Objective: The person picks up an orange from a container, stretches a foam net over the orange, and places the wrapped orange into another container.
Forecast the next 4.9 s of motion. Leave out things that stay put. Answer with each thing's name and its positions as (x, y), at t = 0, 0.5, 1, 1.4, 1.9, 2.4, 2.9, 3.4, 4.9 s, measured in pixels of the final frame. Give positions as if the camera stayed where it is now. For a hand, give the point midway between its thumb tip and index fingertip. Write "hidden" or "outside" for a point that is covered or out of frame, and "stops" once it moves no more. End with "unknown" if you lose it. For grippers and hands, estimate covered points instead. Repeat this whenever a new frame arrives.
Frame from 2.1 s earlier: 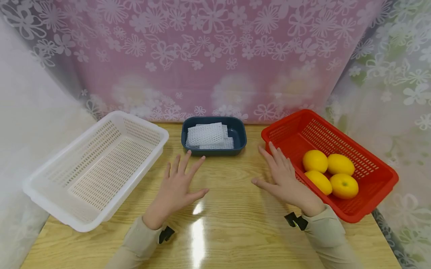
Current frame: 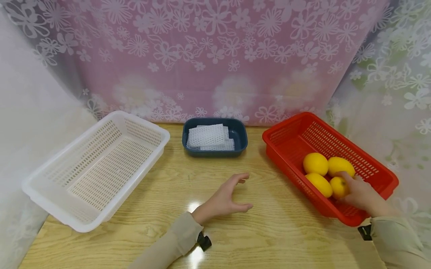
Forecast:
yellow-orange citrus fruit: (341, 188) (348, 177) (327, 167) (299, 167) (269, 180) (243, 186) (230, 183) (221, 183) (217, 186)
left hand: (255, 189) (254, 191) (253, 188) (260, 186) (263, 187) (249, 187) (239, 182) (231, 182) (227, 185)
right hand: (339, 187) (344, 177) (323, 165) (295, 166) (268, 179) (243, 185) (231, 180) (227, 177) (231, 164)

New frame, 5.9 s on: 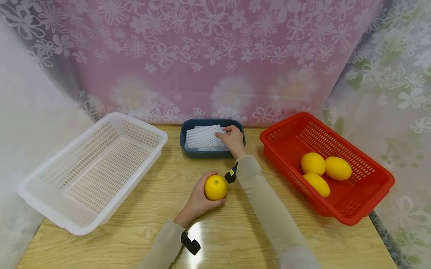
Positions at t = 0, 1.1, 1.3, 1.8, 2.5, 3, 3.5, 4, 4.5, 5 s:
white foam net sleeve: (203, 136) (208, 128) (208, 126) (207, 123) (207, 158) (203, 174) (205, 191) (213, 187) (221, 193) (209, 188)
right hand: (224, 132) (225, 127) (228, 122) (231, 117) (228, 143) (224, 158) (221, 170) (224, 172) (233, 165) (222, 177)

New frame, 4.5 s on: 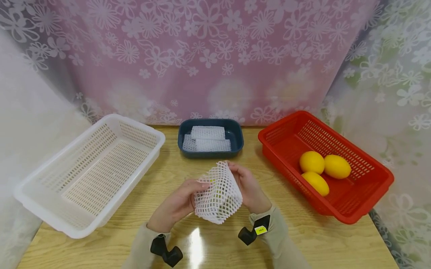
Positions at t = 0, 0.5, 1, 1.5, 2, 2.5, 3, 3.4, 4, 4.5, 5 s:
yellow-orange citrus fruit: (211, 191) (211, 191) (211, 191) (211, 191) (211, 191) (211, 191) (211, 191) (211, 191) (211, 191) (210, 191) (206, 183)
white foam net sleeve: (218, 194) (206, 189) (212, 188) (211, 187) (210, 191) (211, 193) (212, 193) (213, 194) (212, 194) (212, 193) (208, 186)
left hand: (215, 183) (197, 167) (209, 181) (201, 175) (205, 178) (204, 182) (202, 181) (202, 182) (211, 186) (220, 190) (213, 183)
right hand: (230, 165) (220, 177) (234, 163) (227, 169) (225, 174) (226, 179) (226, 179) (226, 179) (226, 179) (224, 176) (223, 175)

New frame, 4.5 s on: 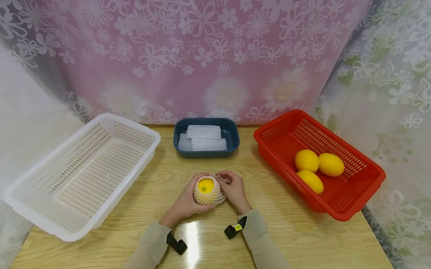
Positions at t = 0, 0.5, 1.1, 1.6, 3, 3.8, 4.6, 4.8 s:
yellow-orange citrus fruit: (206, 191) (202, 183) (202, 181) (203, 181) (203, 181) (206, 179) (193, 181) (180, 185)
white foam net sleeve: (208, 192) (204, 185) (204, 183) (205, 184) (205, 184) (206, 182) (195, 183) (182, 188)
left hand: (217, 189) (210, 183) (210, 176) (211, 180) (212, 178) (212, 176) (203, 178) (191, 180)
right hand: (220, 176) (219, 175) (218, 176) (217, 178) (217, 178) (218, 178) (215, 176) (206, 178)

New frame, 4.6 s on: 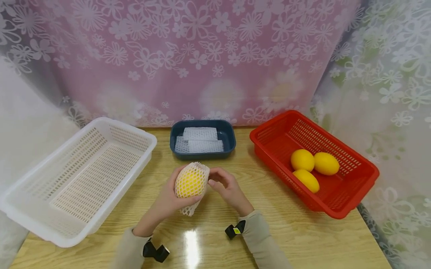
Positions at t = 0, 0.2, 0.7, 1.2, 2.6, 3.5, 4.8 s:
yellow-orange citrus fruit: (190, 183) (177, 188) (118, 183) (93, 162) (123, 156) (118, 158) (118, 158)
white foam net sleeve: (192, 185) (180, 190) (121, 185) (96, 161) (126, 156) (118, 159) (118, 159)
left hand: (200, 180) (187, 182) (132, 179) (106, 159) (132, 155) (154, 151) (281, 148)
right hand: (211, 177) (202, 179) (171, 180) (147, 187) (139, 198) (163, 182) (293, 165)

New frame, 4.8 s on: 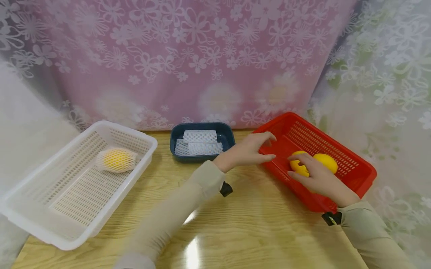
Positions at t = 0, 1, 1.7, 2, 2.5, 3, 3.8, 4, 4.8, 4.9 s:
yellow-orange citrus fruit: hidden (304, 181) (309, 177) (318, 171) (320, 169) (295, 170) (227, 175) (216, 180) (207, 192) (207, 192)
left hand: (279, 149) (312, 180) (314, 175) (322, 169) (320, 170) (293, 174) (234, 174) (225, 178) (215, 189) (216, 189)
right hand: (291, 166) (311, 181) (311, 176) (320, 171) (324, 166) (297, 169) (232, 174) (222, 177) (215, 189) (215, 189)

